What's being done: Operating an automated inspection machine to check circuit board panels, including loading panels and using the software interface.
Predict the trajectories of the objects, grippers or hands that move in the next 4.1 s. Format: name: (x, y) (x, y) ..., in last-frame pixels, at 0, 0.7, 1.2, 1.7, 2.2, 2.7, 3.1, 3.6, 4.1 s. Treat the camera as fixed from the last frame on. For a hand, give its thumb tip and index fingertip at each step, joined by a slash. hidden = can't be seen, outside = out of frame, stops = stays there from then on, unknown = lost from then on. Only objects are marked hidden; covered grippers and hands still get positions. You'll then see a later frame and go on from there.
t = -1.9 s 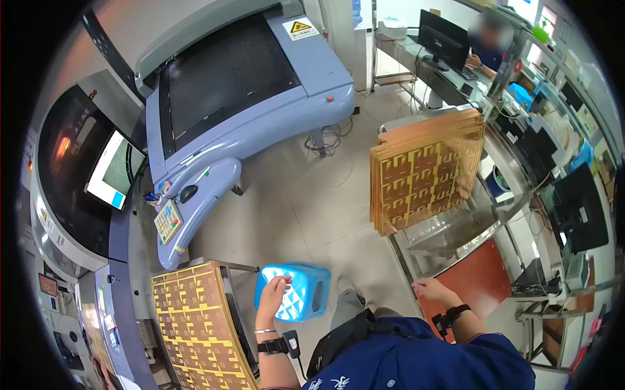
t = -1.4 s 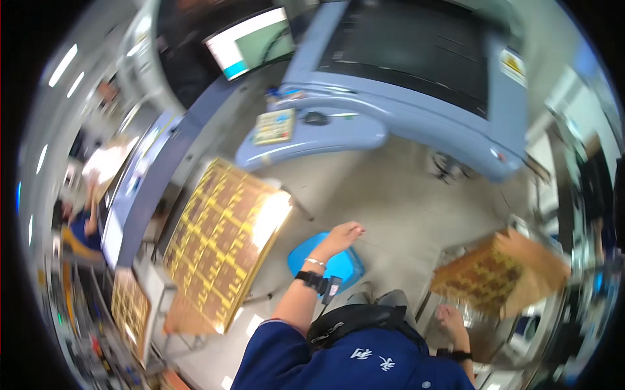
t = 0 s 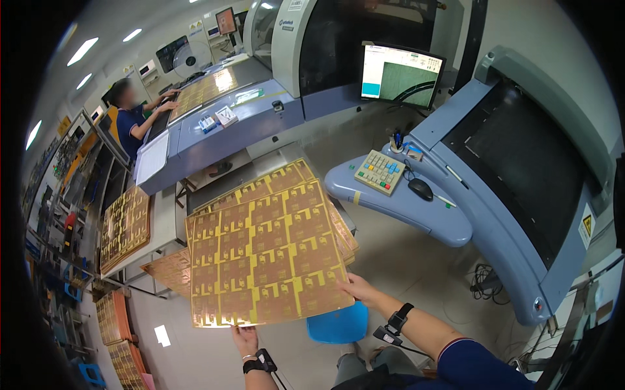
copper and yellow circuit board panel: (264, 255) (407, 167) (544, 198) (544, 188) (536, 177) (540, 179) stops
left hand: (228, 323)/(234, 317) (280, 265)/(281, 262) (491, 208)/(488, 200) (506, 190)/(503, 186) (500, 183)/(499, 193) (494, 181)/(495, 190) (487, 181)/(493, 176) (481, 180)/(488, 175) (481, 183)/(489, 176)
right hand: (337, 281)/(335, 280) (484, 281)/(475, 284) (564, 286)/(558, 292) (571, 264)/(566, 270) (566, 267)/(561, 270) (565, 266)/(559, 270) (566, 264)/(559, 264) (571, 261)/(560, 253) (567, 262)/(557, 255)

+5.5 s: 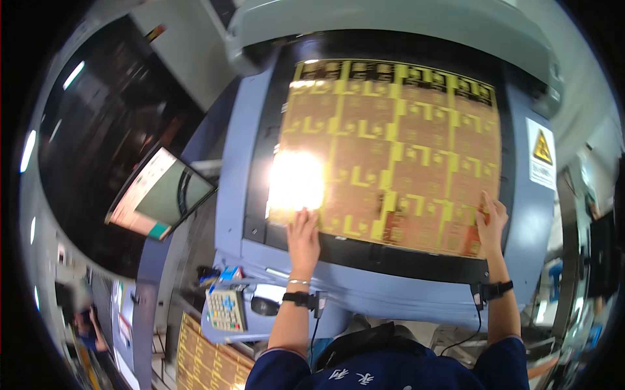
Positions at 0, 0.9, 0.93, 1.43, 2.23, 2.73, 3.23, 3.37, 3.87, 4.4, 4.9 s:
copper and yellow circuit board panel: (389, 154) (364, 161) stops
blue plastic stool: (294, 379) (294, 379) (294, 379) (309, 377) (307, 358) hidden hidden hidden hidden hidden hidden
black computer mouse: (265, 305) (265, 305) (265, 305) (265, 305) (264, 304) (263, 302) (262, 302) (263, 302) (268, 293) stops
left hand: (314, 229)/(315, 214) outside outside (296, 374)/(297, 372) (287, 334)/(289, 333) (278, 349)/(282, 347) (287, 367)/(295, 364) (291, 376)/(300, 373) outside outside outside
right hand: (479, 214)/(484, 194) (400, 276)/(391, 258) (393, 281)/(383, 264) (327, 321)/(313, 314) (288, 311)/(276, 307) (285, 310)/(273, 305) (278, 305)/(264, 301) (277, 303)/(264, 298) (276, 293)/(263, 288) (276, 292)/(263, 287) (281, 294)/(267, 288)

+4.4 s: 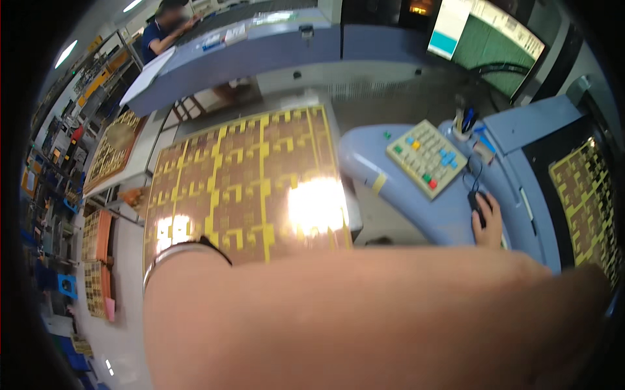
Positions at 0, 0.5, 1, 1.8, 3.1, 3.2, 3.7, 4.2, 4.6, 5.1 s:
left hand: (573, 331)/(574, 292) (229, 370)/(202, 298) outside (339, 149)/(343, 145) (343, 155)/(349, 152) stops

